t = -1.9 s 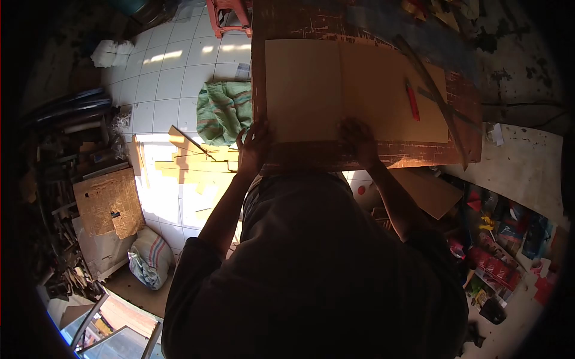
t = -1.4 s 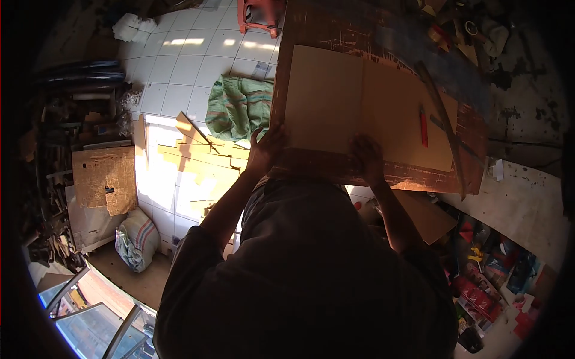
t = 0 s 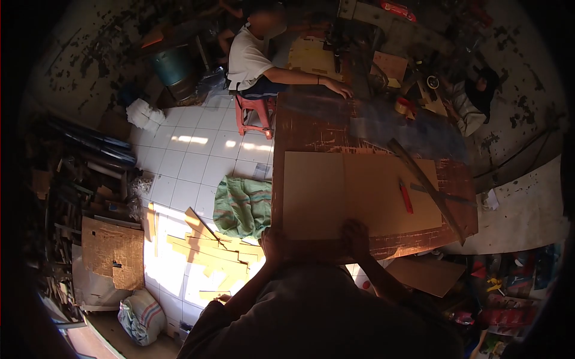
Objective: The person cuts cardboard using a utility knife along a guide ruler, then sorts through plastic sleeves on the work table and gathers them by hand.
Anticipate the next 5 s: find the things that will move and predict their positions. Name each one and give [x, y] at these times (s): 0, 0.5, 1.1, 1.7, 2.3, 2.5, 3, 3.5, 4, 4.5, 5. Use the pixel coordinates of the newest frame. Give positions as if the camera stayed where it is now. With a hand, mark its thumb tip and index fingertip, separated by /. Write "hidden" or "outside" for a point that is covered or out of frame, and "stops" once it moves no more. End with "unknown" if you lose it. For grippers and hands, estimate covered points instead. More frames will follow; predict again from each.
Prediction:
left hand: [282, 233]/[280, 233] [281, 232]/[278, 231] [281, 232]/[278, 231] [282, 233]/[279, 232] [280, 233]/[278, 231] [282, 232]/[278, 232] [280, 232]/[278, 232] [281, 216]/[275, 215] [285, 174]/[276, 169] [285, 176]/[281, 169] [286, 175]/[282, 169]
right hand: [343, 236]/[342, 228] [343, 235]/[343, 228] [345, 242]/[344, 228] [344, 242]/[343, 228] [344, 243]/[341, 230] [344, 242]/[341, 230] [343, 248]/[341, 233] [343, 246]/[341, 233] [343, 245]/[340, 233] stops

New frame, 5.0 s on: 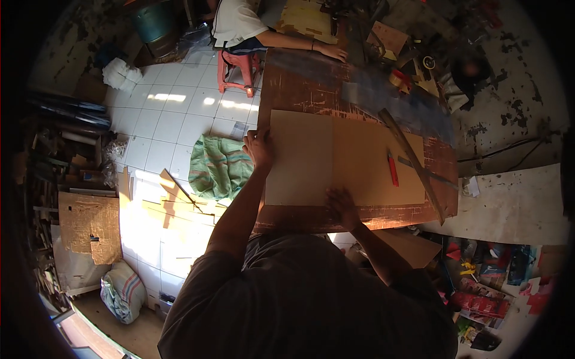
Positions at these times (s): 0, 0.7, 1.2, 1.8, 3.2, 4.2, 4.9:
red utility knife: [393, 169] [393, 169] [393, 169] [391, 165] [333, 125] [332, 131] [332, 143]
left hand: [272, 135]/[267, 128] [319, 171]/[319, 141] [311, 188]/[317, 146] stops
right hand: [329, 208]/[328, 199] [329, 208]/[328, 199] [330, 207]/[330, 199] [388, 170]/[398, 166] [330, 122]/[332, 133] [328, 129]/[331, 136] [328, 142]/[333, 148]

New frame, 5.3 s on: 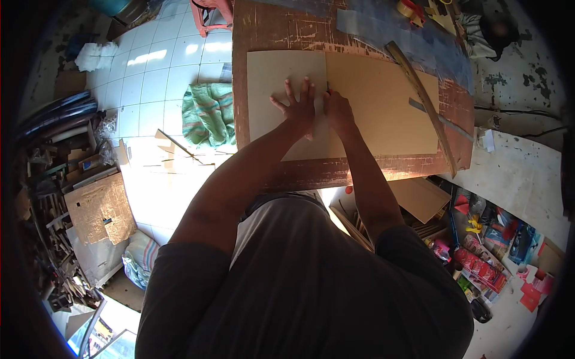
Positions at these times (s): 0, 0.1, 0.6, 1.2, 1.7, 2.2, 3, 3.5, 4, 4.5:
red utility knife: [329, 91] [330, 95] [330, 112] [330, 129] [329, 144] [329, 165] [335, 170] [363, 162] [340, 82] [327, 59]
right hand: [324, 92]/[330, 99] [325, 97]/[331, 104] [325, 114]/[332, 119] [324, 132]/[332, 137] [324, 149]/[332, 152] [323, 168]/[333, 169] [329, 175]/[334, 171] [359, 164]/[356, 166] [339, 81]/[339, 93] [324, 57]/[327, 66]

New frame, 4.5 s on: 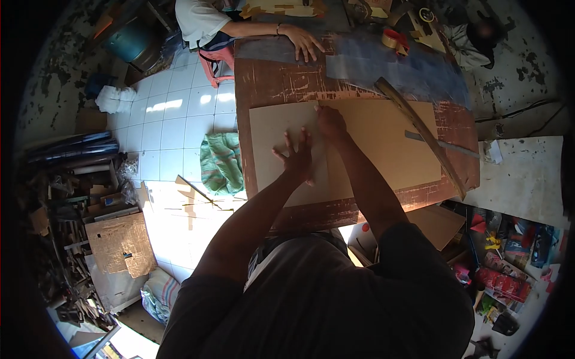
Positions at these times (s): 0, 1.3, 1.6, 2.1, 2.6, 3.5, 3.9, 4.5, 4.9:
red utility knife: [320, 108] [331, 186] [334, 209] [333, 128] [320, 107] [328, 158] [333, 200] [343, 163] [321, 105]
right hand: [317, 106]/[321, 114] [328, 187]/[332, 191] [330, 216]/[332, 214] [330, 131]/[335, 140] [316, 106]/[320, 115] [325, 159]/[329, 162] [331, 204]/[334, 204] [339, 166]/[343, 171] [319, 105]/[324, 115]

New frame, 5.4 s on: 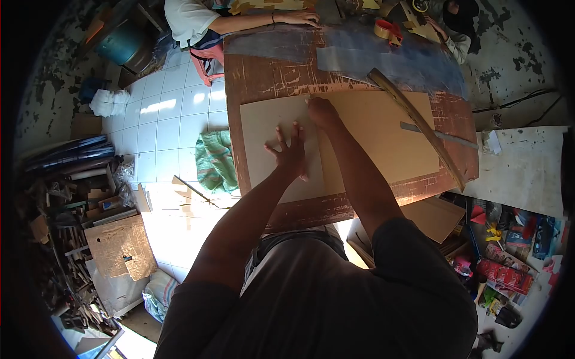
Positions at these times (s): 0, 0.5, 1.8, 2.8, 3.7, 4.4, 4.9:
red utility knife: [311, 99] [315, 117] [382, 189] [402, 162] [405, 168] stops
red tape dispenser: [388, 31] [388, 31] [388, 31] [388, 31] [383, 28] [373, 93] [375, 138]
left hand: [304, 180]/[301, 128] [304, 178]/[300, 127] [305, 180]/[299, 131] [314, 139]/[294, 125] [317, 133]/[295, 129] [316, 134]/[293, 128] unknown
right hand: [306, 99]/[313, 110] [311, 117]/[318, 125] [378, 194]/[384, 197] [405, 165]/[411, 154] [382, 34]/[382, 26] [389, 106]/[386, 102] [382, 127]/[381, 123]

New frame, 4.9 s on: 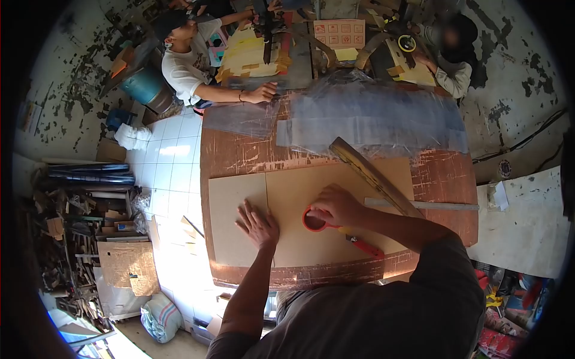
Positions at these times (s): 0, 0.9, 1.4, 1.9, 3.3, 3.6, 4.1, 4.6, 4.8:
right hand: [313, 216]/[316, 210] [309, 111]/[317, 98] [376, 80]/[386, 74] [376, 95]/[381, 85] [374, 156]/[370, 131] [370, 148]/[362, 124] [378, 118]/[372, 110] [378, 125]/[377, 118] [385, 149]/[387, 137]

